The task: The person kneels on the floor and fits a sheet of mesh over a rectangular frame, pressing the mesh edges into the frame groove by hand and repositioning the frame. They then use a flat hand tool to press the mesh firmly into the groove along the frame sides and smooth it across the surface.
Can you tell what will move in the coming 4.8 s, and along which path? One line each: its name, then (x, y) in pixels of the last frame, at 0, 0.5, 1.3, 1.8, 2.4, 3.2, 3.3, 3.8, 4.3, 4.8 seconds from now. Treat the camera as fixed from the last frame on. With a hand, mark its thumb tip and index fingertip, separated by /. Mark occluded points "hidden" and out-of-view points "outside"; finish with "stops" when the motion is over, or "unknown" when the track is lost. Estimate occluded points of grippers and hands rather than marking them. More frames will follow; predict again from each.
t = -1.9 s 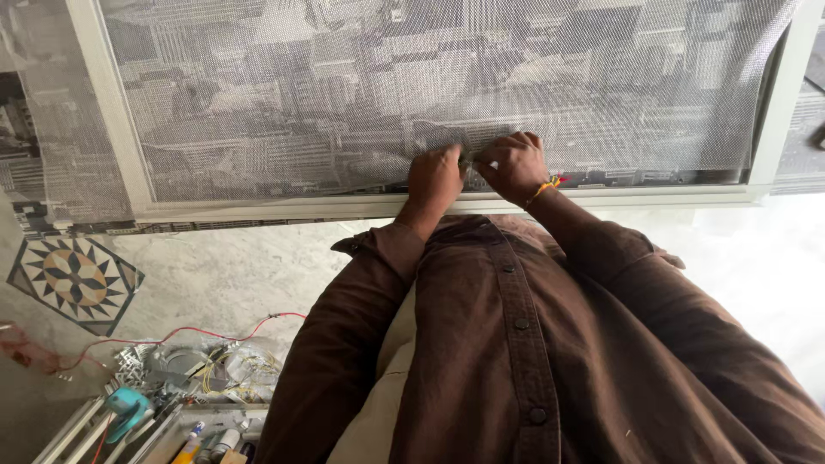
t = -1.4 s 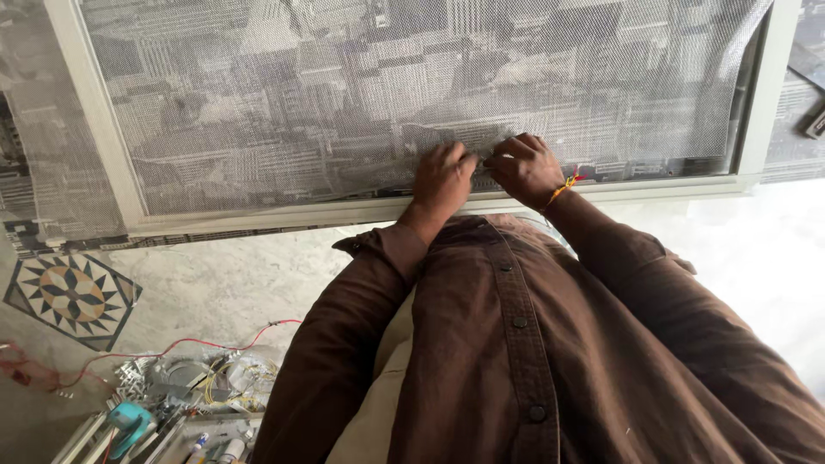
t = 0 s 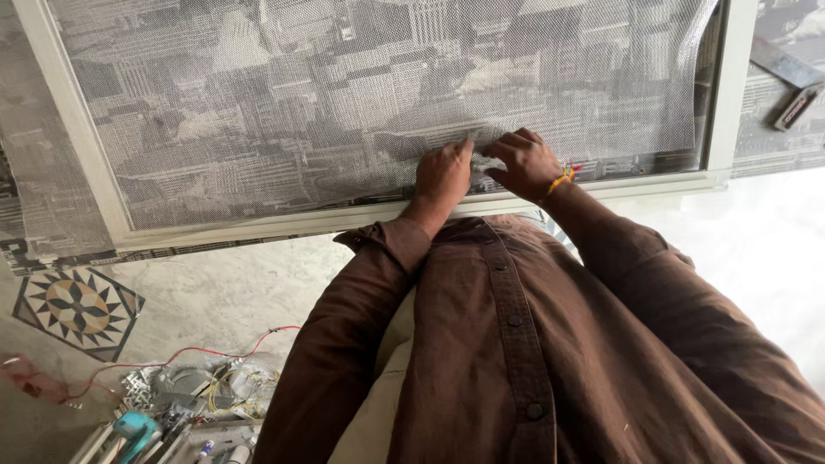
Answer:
wire mesh sheet: (361, 77) (362, 75) (365, 72) (366, 64) (373, 63) (388, 51) (381, 50) (461, 26) (428, 30) (407, 35)
left hand: (464, 156)/(468, 141) (485, 159)/(489, 148) (510, 154)/(504, 145) (526, 159)/(531, 154) (547, 155)/(550, 148) (575, 150)/(573, 146) (572, 147)/(566, 146) (597, 151)/(592, 142) (597, 138)/(601, 130) (611, 138)/(608, 136)
right hand: (485, 171)/(489, 156) (503, 163)/(503, 157) (521, 154)/(522, 149) (549, 160)/(547, 155) (574, 159)/(575, 150) (602, 153)/(594, 150) (594, 148)/(587, 143) (626, 152)/(620, 143) (621, 151)/(619, 136) (641, 137)/(636, 135)

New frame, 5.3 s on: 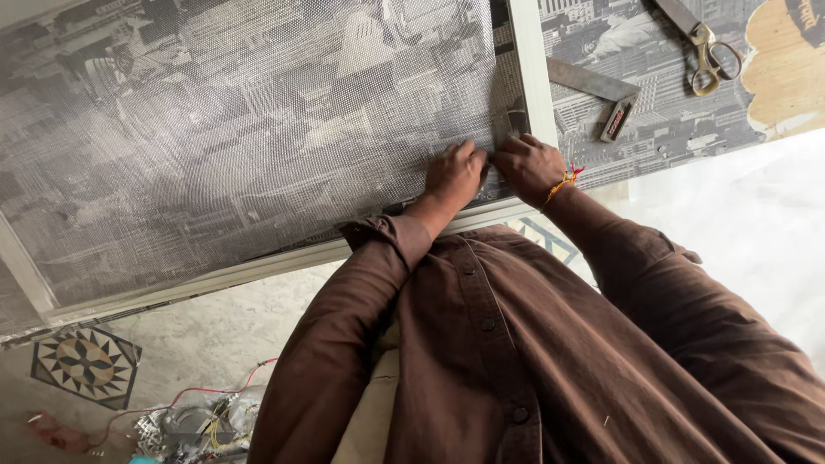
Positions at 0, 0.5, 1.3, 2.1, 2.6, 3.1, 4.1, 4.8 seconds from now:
wire mesh sheet: (232, 116) (238, 114) (241, 110) (281, 63) (269, 68) (251, 83) (316, 83) (324, 67)
left hand: (478, 165)/(476, 164) (489, 168)/(489, 162) (496, 157)/(485, 151) (447, 207)/(434, 178) (406, 217)/(400, 204) (392, 232)/(377, 196) (343, 270)/(318, 240) (335, 255)/(323, 232)
right hand: (497, 167)/(493, 164) (512, 166)/(507, 163) (520, 159)/(513, 140) (489, 165)/(510, 132) (487, 172)/(515, 140) (492, 162)/(497, 162) (719, 189)/(713, 183) (737, 155)/(694, 122)

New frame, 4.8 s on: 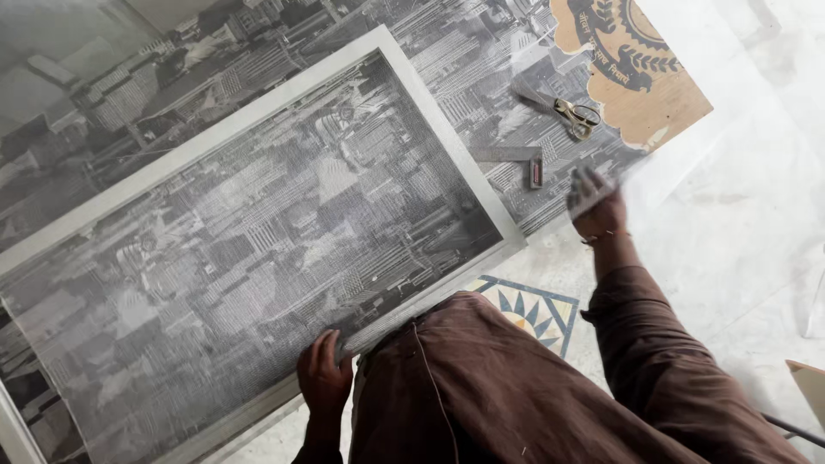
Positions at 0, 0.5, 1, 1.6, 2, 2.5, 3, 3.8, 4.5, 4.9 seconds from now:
wire mesh sheet: (309, 200) (289, 218) (300, 204) (225, 274) (179, 280) (191, 246) (178, 237) (71, 230) (139, 275) (150, 293)
metal try square: (513, 156) (533, 175) (480, 246) (414, 334) (404, 335) (370, 350) (350, 356) (330, 348) (303, 336) (319, 341)
left hand: (352, 349)/(335, 330) (354, 375)/(315, 355) (241, 443)/(185, 460) (114, 449)/(95, 457) outside (34, 436)/outside outside outside (4, 401)/outside outside
right hand: (624, 162)/(586, 154) (537, 168)/(549, 157) (551, 210)/(562, 208) (398, 319)/(419, 324) (386, 327)/(395, 318) (365, 341)/(373, 332) (361, 342)/(367, 336) (345, 339)/(357, 332) (317, 324)/(329, 324) (321, 327)/(333, 317)

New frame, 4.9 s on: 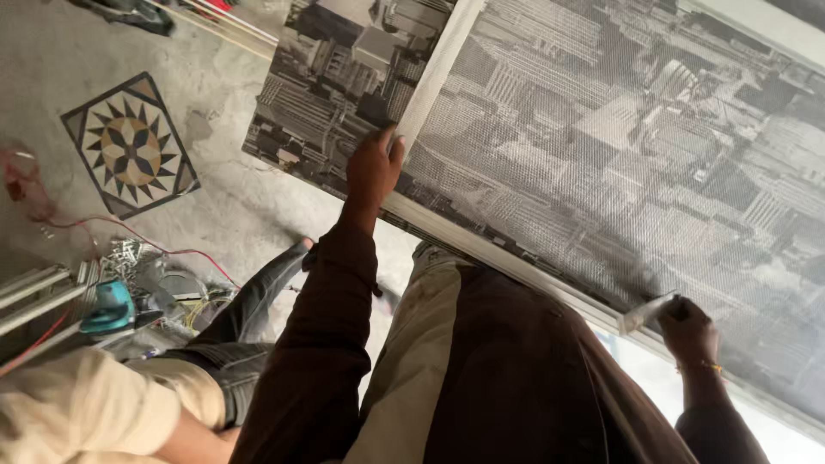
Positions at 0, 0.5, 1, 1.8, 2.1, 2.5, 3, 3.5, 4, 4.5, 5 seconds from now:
wire mesh sheet: (644, 129) (641, 143) (650, 141) (649, 148) (649, 144) (632, 139) (579, 130) (573, 129) (581, 134) (572, 141) (574, 149)
metal try square: (648, 312) (647, 319) (650, 323) (640, 323) (639, 325) (605, 258) (484, 166) (469, 157) (459, 155) (457, 167) (457, 178)
left hand: (399, 142)/(392, 130) (404, 167)/(397, 160) (413, 169)/(392, 155) (412, 163)/(407, 151) (407, 159)/(404, 142) (410, 164)/(419, 135) (404, 164)/(408, 119) (405, 166)/(408, 117) (410, 165)/(411, 120) (410, 166)/(411, 122) (413, 175)/(411, 123)
right hand: (659, 304)/(667, 304) (649, 318)/(658, 308) (651, 319)/(659, 307) (648, 318)/(657, 307) (646, 316)/(650, 308) (624, 282)/(616, 263) (502, 171)/(498, 176) (488, 159)/(483, 165) (467, 164)/(463, 170) (470, 170)/(464, 177) (470, 180)/(466, 190)

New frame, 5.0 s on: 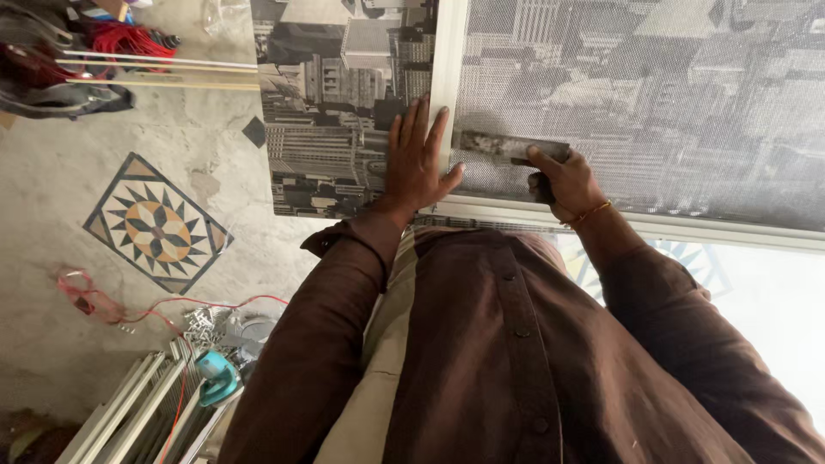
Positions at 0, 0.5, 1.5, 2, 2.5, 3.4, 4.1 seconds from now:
wire mesh sheet: (657, 64) (648, 74) (637, 95) (620, 100) (612, 111) (634, 93) (628, 103)
metal try square: (513, 148) (497, 168) (489, 174) (513, 179) (496, 185) (491, 176) (481, 203)
left hand: (461, 164)/(443, 111) (456, 177)/(444, 114) (453, 109)/(450, 75) stops
right hand: (531, 146)/(528, 157) (502, 178)/(501, 185) (492, 181)/(496, 185) (527, 184)/(526, 189) (502, 195)/(509, 202) (495, 183)/(500, 188) (484, 214)/(488, 217)

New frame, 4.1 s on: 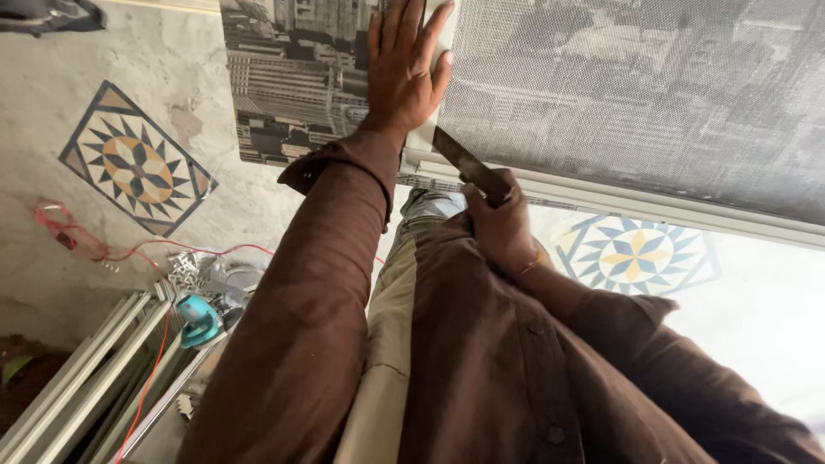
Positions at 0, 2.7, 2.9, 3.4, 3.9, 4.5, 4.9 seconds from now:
wire mesh sheet: (657, 58) outside outside outside outside outside (719, 27)
metal try square: (472, 166) outside outside outside outside (301, 40) (303, 39)
left hand: (447, 51)/(446, 7) outside outside outside outside (377, 82)/(372, 104) (395, 105)/(358, 65)
right hand: (473, 180)/(478, 183) outside outside outside/(561, 9) (639, 86)/(639, 71) (512, 126)/(510, 109) (528, 171)/(532, 160)

